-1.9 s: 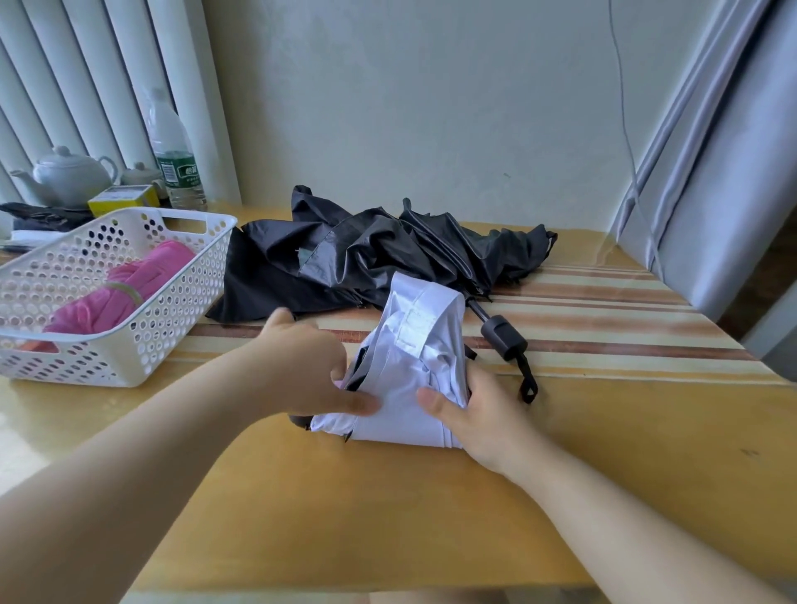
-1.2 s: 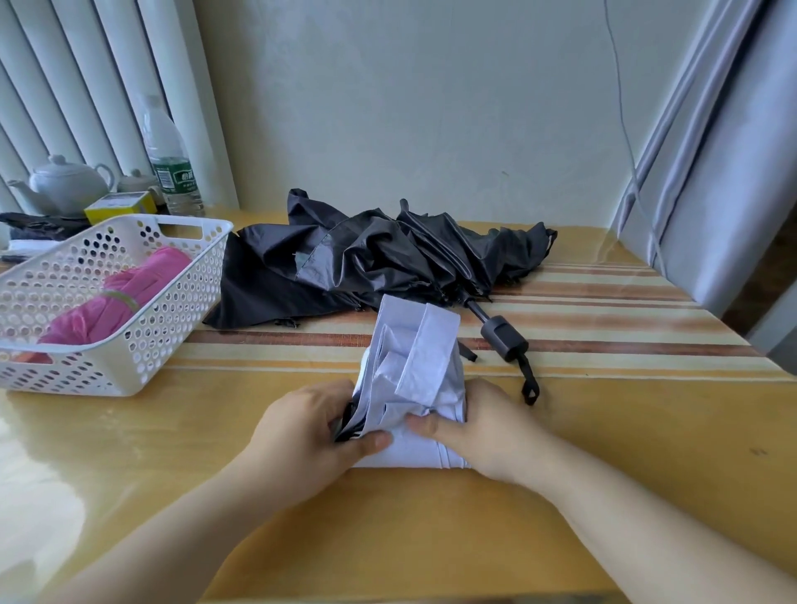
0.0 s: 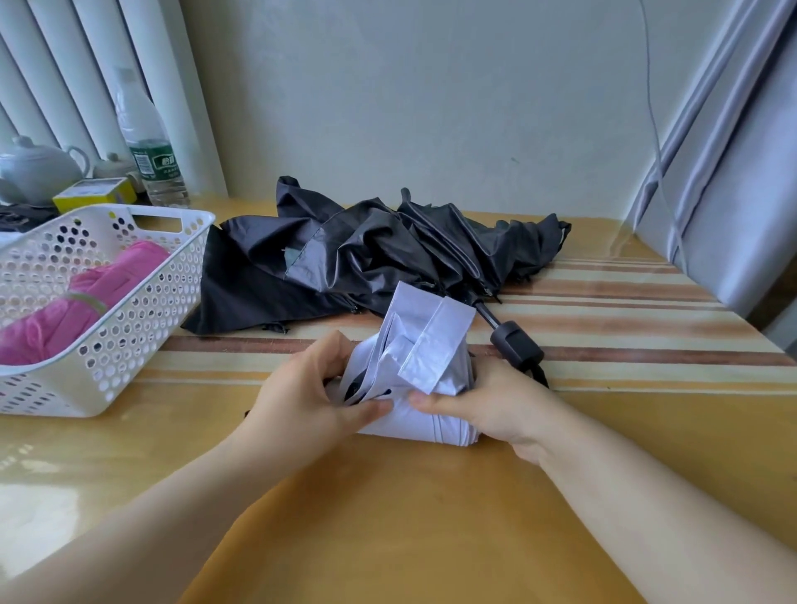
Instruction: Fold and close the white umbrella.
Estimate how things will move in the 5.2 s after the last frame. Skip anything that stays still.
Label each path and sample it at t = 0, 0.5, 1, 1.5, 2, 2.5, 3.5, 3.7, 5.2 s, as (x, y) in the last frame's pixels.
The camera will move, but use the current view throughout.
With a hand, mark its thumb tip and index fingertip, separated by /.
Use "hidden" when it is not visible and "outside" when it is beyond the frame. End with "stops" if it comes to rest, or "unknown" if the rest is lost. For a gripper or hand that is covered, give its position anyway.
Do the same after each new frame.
white folding umbrella: (401, 389) (401, 405) (402, 404) (395, 398) (383, 413) (389, 422) (387, 418) (396, 425) (370, 385)
left hand: (393, 406)/(355, 380) (399, 426)/(359, 413) (392, 418)/(362, 413) (391, 407)/(358, 414) (384, 388)/(351, 371) (395, 441)/(386, 412) (366, 433)/(370, 397) (351, 418)/(413, 379) (383, 389)/(373, 380)
right hand: (400, 397)/(411, 381) (401, 417)/(404, 391) (400, 350)/(412, 304) (423, 456)/(393, 454) (384, 416)/(381, 367) (389, 453)/(393, 413) (396, 456)/(384, 378) (395, 464)/(381, 392) (394, 412)/(377, 354)

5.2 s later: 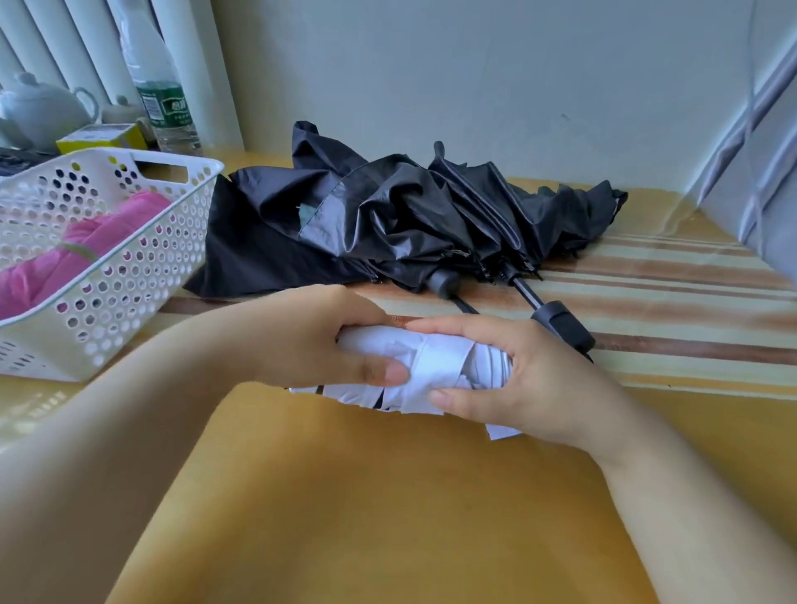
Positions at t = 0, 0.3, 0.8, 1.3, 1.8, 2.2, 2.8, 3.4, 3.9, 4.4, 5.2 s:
white folding umbrella: (392, 367) (416, 414) (425, 413) (443, 418) (407, 365) (398, 358) (371, 299) (393, 287) (426, 304) (365, 271) (116, 259)
left hand: (408, 375)/(394, 361) (408, 420)/(406, 399) (430, 448)/(410, 388) (444, 452)/(472, 370) (423, 394)/(435, 318) (415, 402)/(426, 332) (387, 307)/(377, 276) (421, 320)/(405, 254) (452, 358)/(432, 248) (371, 323)/(338, 244) (76, 264)/(85, 242)
right hand: (419, 402)/(402, 331) (437, 366)/(417, 356) (422, 358)/(440, 364) (429, 379)/(430, 385) (457, 381)/(425, 338) (436, 361)/(416, 308) (435, 307)/(446, 335) (419, 291)/(421, 315) (453, 285)/(429, 283) (409, 329)/(393, 258) (381, 308)/(362, 301)

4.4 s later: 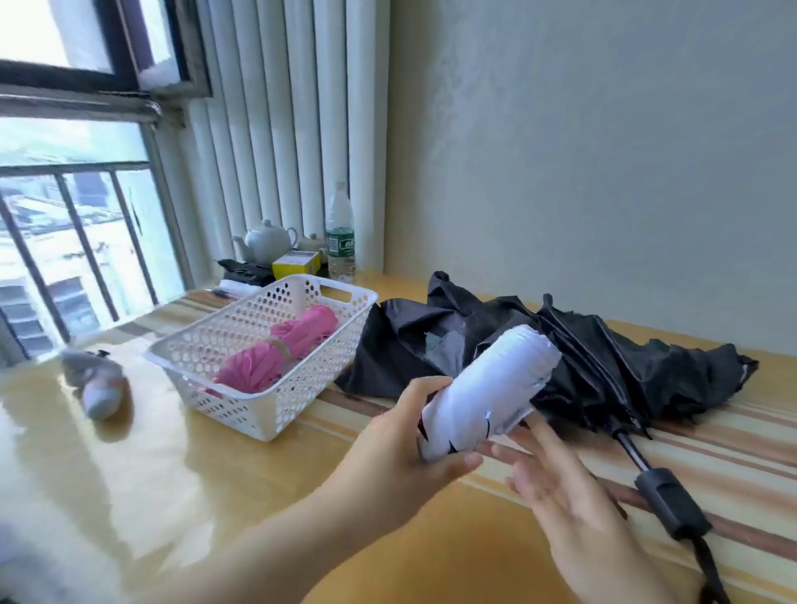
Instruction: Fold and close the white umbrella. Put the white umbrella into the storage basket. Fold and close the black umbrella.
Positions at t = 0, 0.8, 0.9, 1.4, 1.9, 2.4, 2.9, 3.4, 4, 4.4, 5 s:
white folding umbrella: (476, 405) (291, 354) stops
black folding umbrella with blocky handle: (579, 374) (579, 374) (579, 374) (572, 360) (587, 355) (610, 268) (561, 324) (530, 342) (527, 363) (551, 362) (566, 367)
left hand: (480, 453)/(464, 388) (280, 360)/(284, 344) (338, 329)/(332, 312) (536, 388)/(528, 358) (525, 400)/(526, 361) (616, 338)/(580, 344) (543, 380)/(544, 391) (505, 397)/(527, 377) (501, 412)/(515, 386) (514, 411)/(527, 382) (552, 429)/(566, 401)
right hand: (514, 470)/(502, 403) (488, 440)/(472, 431) (527, 416)/(515, 401) (594, 371)/(621, 351) (589, 380)/(626, 380) (626, 315)/(636, 321) (540, 350)/(533, 355) (530, 380)/(529, 383) (549, 377)/(556, 373) (590, 377)/(639, 393) (529, 405)/(540, 395)

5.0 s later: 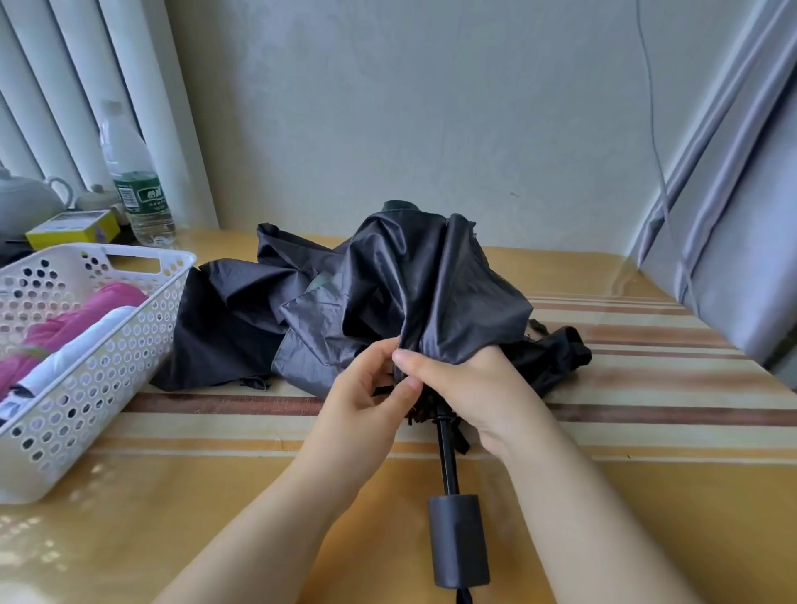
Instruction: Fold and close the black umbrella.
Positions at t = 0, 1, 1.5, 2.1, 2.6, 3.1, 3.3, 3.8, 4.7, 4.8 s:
black folding umbrella with blocky handle: (421, 305) (420, 313) (440, 299) (386, 303) (398, 312) (423, 305) (439, 313) (430, 305) (512, 286) (516, 286)
left hand: (417, 374)/(427, 341) (388, 376)/(396, 329) (425, 362)/(399, 343) (422, 376)/(421, 350) (406, 397)/(418, 356) (428, 407)/(439, 373) (438, 415)/(453, 376) (413, 410)/(438, 370) (482, 442)/(447, 420) (481, 435)/(438, 368)
right hand: (391, 354)/(404, 338) (401, 365)/(434, 340) (428, 374)/(429, 353) (420, 336)/(397, 329) (434, 330)/(399, 317) (393, 350)/(442, 302) (403, 351)/(456, 291) (420, 349)/(388, 293) (476, 316)/(485, 296) (477, 316)/(484, 300)

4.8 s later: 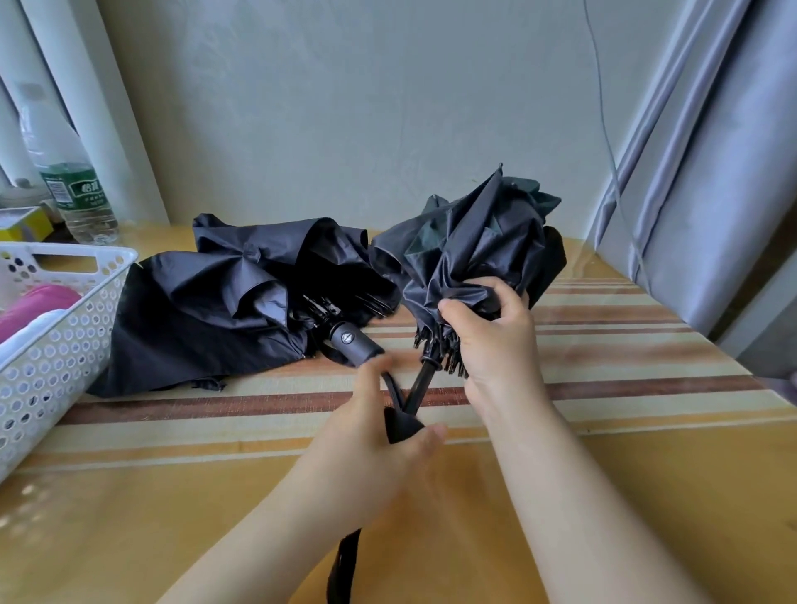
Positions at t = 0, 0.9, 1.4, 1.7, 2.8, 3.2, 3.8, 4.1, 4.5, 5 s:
black folding umbrella with blocky handle: (473, 268) (401, 273) (387, 272) (395, 277) (374, 280) (372, 301) (394, 318) (392, 311) (432, 361) (431, 374)
left hand: (444, 419)/(400, 355) (375, 351)/(362, 335) (379, 359)/(388, 364) (399, 365)/(389, 360) (378, 354)/(363, 383) (360, 371)/(352, 373) (361, 378)/(359, 374) (356, 367)/(349, 345) (354, 383)/(353, 367) (366, 406)/(346, 371)
right hand: (437, 301)/(442, 283) (370, 315)/(365, 293) (373, 328)/(385, 278) (374, 320)/(391, 311) (381, 316)/(389, 259) (419, 337)/(437, 310) (410, 384)/(359, 308) (385, 370)/(350, 301) (373, 391)/(354, 331) (363, 410)/(349, 347)

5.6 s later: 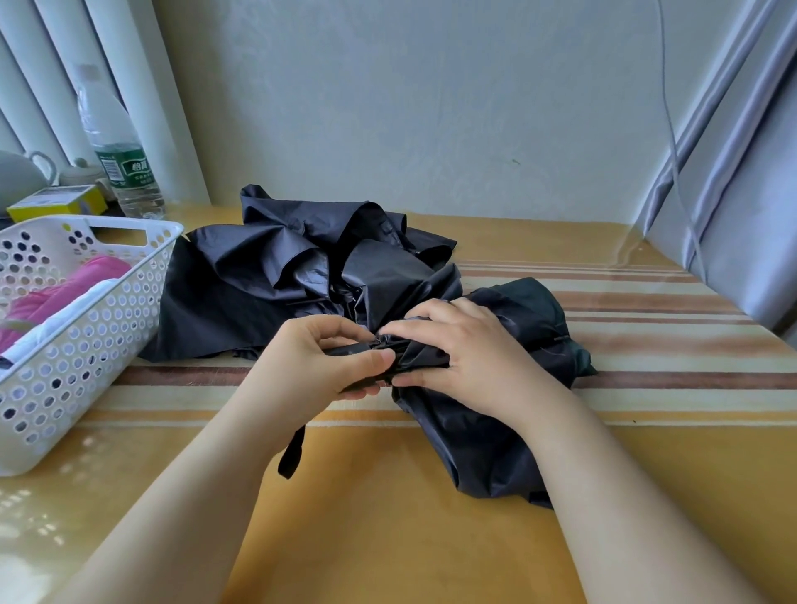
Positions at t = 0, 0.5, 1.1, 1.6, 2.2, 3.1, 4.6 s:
left hand: (392, 359)/(379, 347) (385, 351)/(372, 365) (404, 385)/(397, 337) (390, 367)/(388, 337) (390, 371)/(360, 325) (382, 376)/(362, 350) (396, 364)/(372, 338)
right hand: (388, 377)/(374, 325) (381, 394)/(377, 330) (382, 372)/(386, 338) (400, 336)/(393, 329) (386, 362)/(374, 325) (378, 369)/(370, 329) (386, 363)/(372, 330)

